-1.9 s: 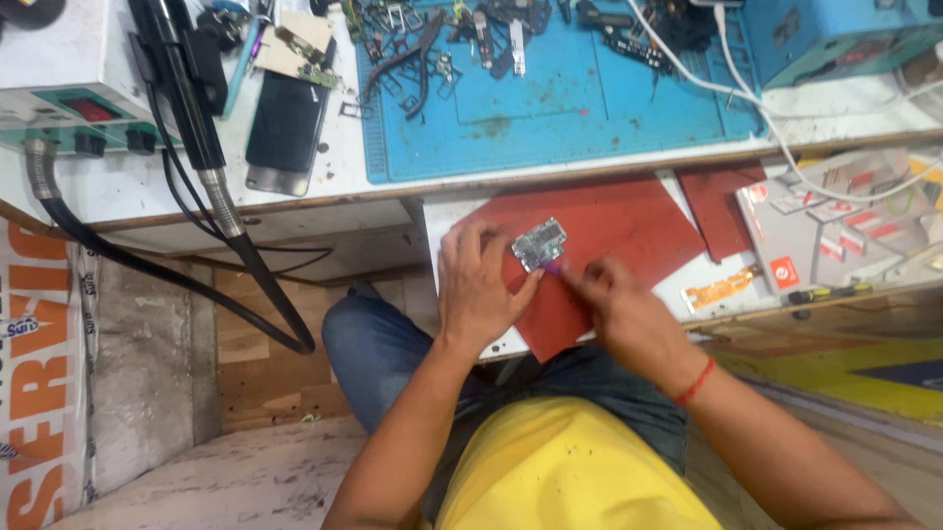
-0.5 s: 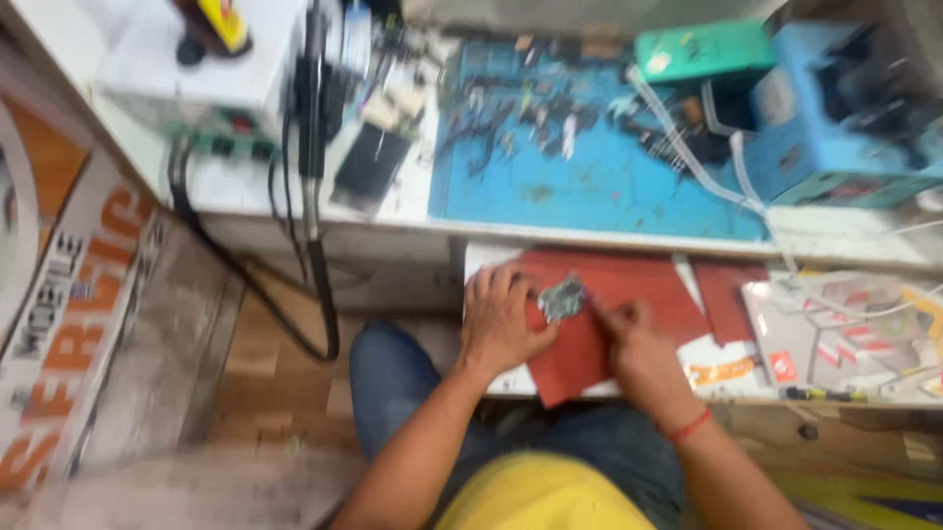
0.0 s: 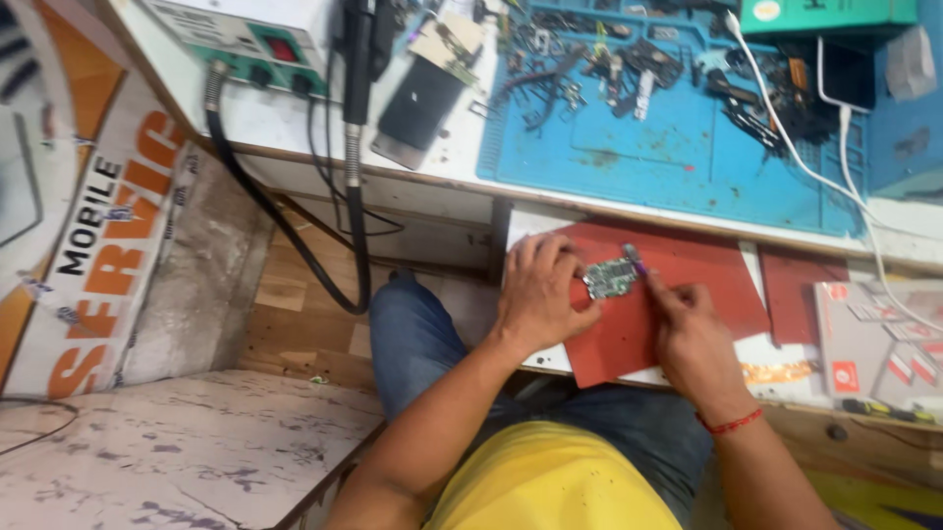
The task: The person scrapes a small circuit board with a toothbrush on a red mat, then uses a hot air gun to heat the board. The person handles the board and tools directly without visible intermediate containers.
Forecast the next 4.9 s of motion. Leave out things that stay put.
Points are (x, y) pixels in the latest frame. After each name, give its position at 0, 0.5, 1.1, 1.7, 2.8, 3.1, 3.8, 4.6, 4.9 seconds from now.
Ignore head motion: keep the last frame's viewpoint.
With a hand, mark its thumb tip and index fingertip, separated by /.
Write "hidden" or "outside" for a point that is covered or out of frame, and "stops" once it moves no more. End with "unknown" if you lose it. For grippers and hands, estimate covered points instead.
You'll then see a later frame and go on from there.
purple toothbrush: (641, 269) (644, 295) (644, 265) (612, 286) (629, 281) (619, 292) (618, 297) (622, 271) (642, 273)
left hand: (598, 306)/(578, 272) (610, 305)/(595, 273) (603, 295)/(588, 265) (603, 291)/(587, 255) (597, 299)/(582, 263) (604, 300)/(590, 263) (604, 299)/(592, 260) (607, 304)/(603, 259) (607, 298)/(600, 259)
right hand: (668, 321)/(649, 277) (676, 342)/(645, 295) (664, 329)/(644, 284) (644, 330)/(615, 279) (654, 334)/(634, 288) (649, 329)/(627, 284) (651, 339)/(618, 288) (647, 334)/(628, 285) (666, 333)/(649, 285)

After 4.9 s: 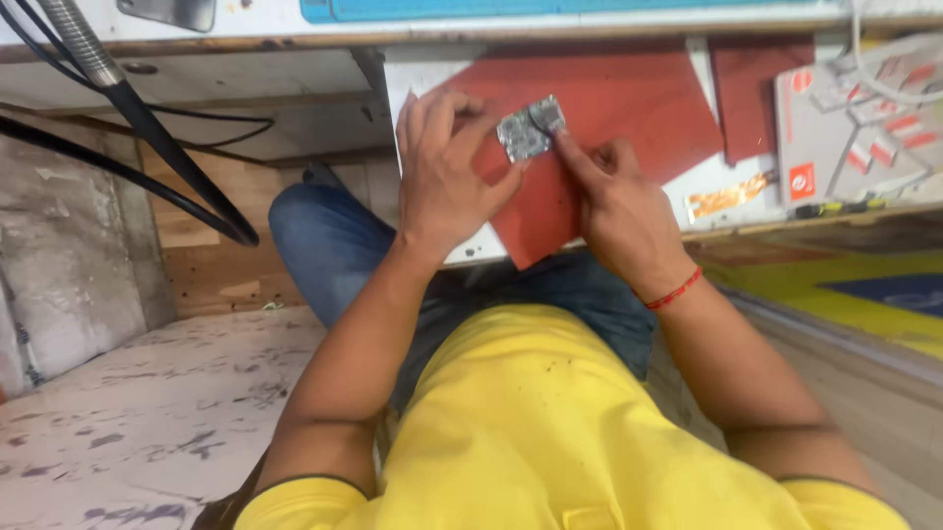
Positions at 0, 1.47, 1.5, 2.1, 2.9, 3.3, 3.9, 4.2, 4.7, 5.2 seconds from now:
purple toothbrush: (554, 128) (529, 161) (528, 162) (561, 106) (531, 162) (553, 117) (544, 166) (563, 158) (563, 150) (564, 114)
small circuit board: (530, 128) (528, 134) (531, 134) (524, 133) (529, 133) (524, 136) (533, 138) (537, 148) (534, 142) (530, 139)
right hand: (594, 195)/(565, 141) (574, 192)/(543, 146) (564, 199)/(533, 155) (593, 166)/(567, 113) (577, 209)/(538, 162) (593, 183)/(560, 129) (580, 222)/(553, 163) (590, 193)/(563, 135) (600, 195)/(565, 146) (602, 182)/(568, 121)

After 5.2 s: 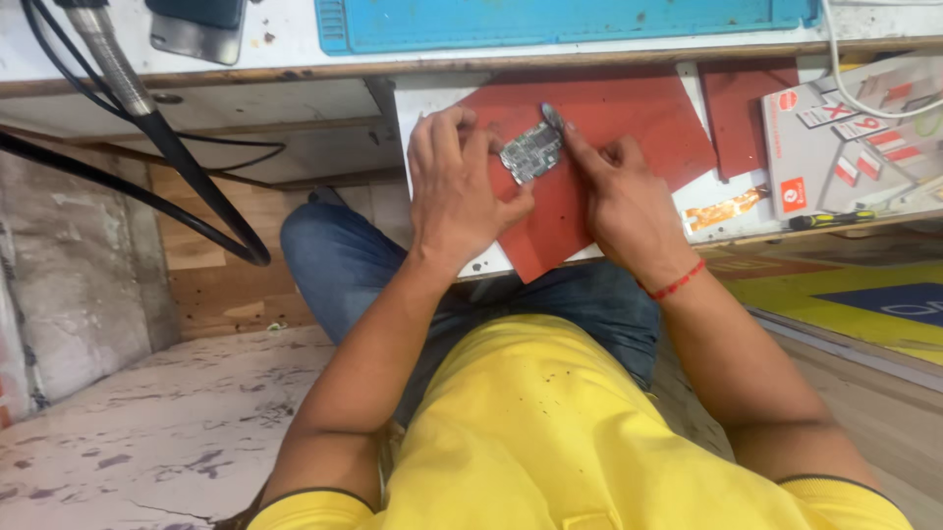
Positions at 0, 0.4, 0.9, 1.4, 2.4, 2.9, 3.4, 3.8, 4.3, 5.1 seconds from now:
purple toothbrush: (564, 128) (538, 161) (544, 177) (527, 164) (533, 172) (551, 167) (564, 172) (559, 156) (533, 165) (549, 143)
left hand: (524, 190)/(495, 148) (515, 185)/(495, 145) (516, 178)/(495, 121) (515, 179)/(491, 129) (519, 188)/(502, 147) (690, 472)/(688, 457) outside outside (631, 488)/(645, 468) (518, 187)/(489, 146)
right hand: (602, 192)/(568, 135) (585, 209)/(543, 163) (573, 216)/(537, 160) (576, 222)/(535, 166) (580, 206)/(539, 167) (591, 210)/(552, 171) (590, 202)/(568, 171) (600, 213)/(562, 165) (574, 207)/(538, 168) (592, 199)/(556, 148)

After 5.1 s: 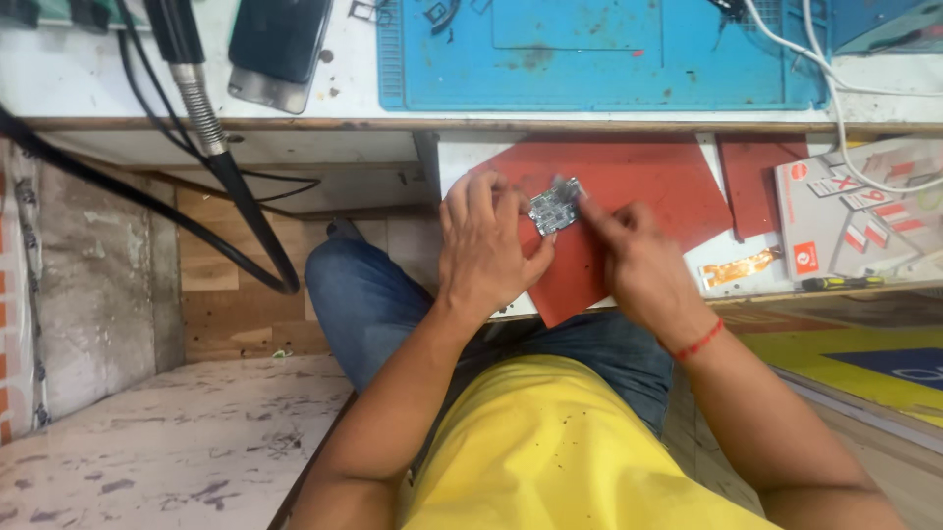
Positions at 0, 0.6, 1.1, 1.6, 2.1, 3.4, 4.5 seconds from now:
purple toothbrush: (578, 199) (556, 225) (571, 221) (571, 224) (565, 230) (573, 189) (574, 202)
right hand: (617, 253)/(584, 203) (603, 264)/(563, 216) (610, 261)/(573, 213) (602, 259)/(573, 215) (604, 254)/(567, 213) (608, 248)/(576, 203) (610, 254)/(579, 212)

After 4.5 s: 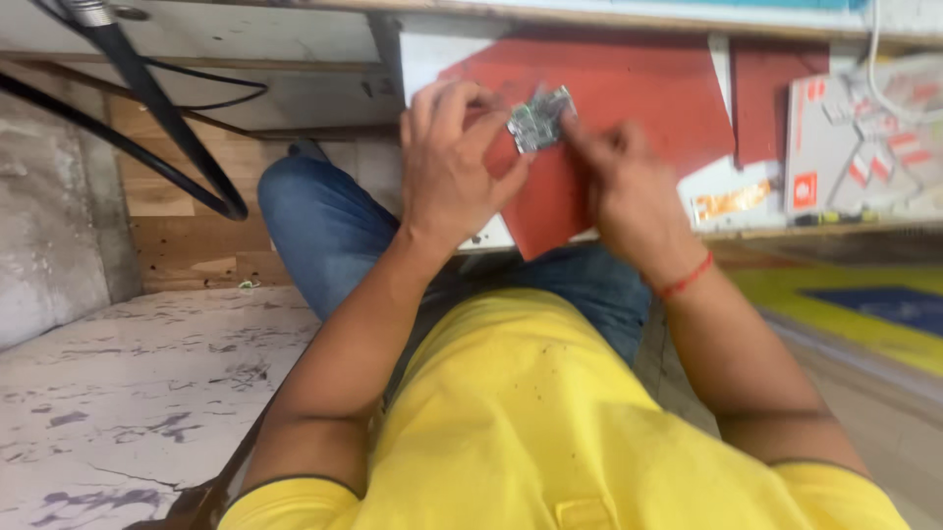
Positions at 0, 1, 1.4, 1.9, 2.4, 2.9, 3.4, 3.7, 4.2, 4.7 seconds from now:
purple toothbrush: (563, 116) (536, 145) (541, 145) (545, 145) (562, 138) (578, 96) (577, 99) (559, 137) (549, 143) (548, 146)

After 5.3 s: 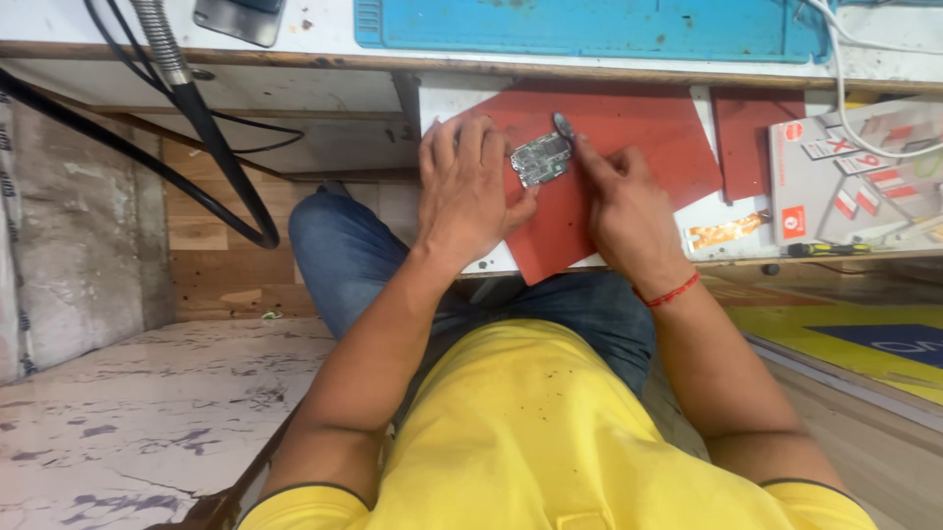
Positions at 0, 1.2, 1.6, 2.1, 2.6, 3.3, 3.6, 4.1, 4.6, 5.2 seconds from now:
purple toothbrush: (573, 138) (571, 139) (565, 150) (578, 166) (582, 131) (573, 149) (571, 142) (570, 152) (566, 147) (564, 158)

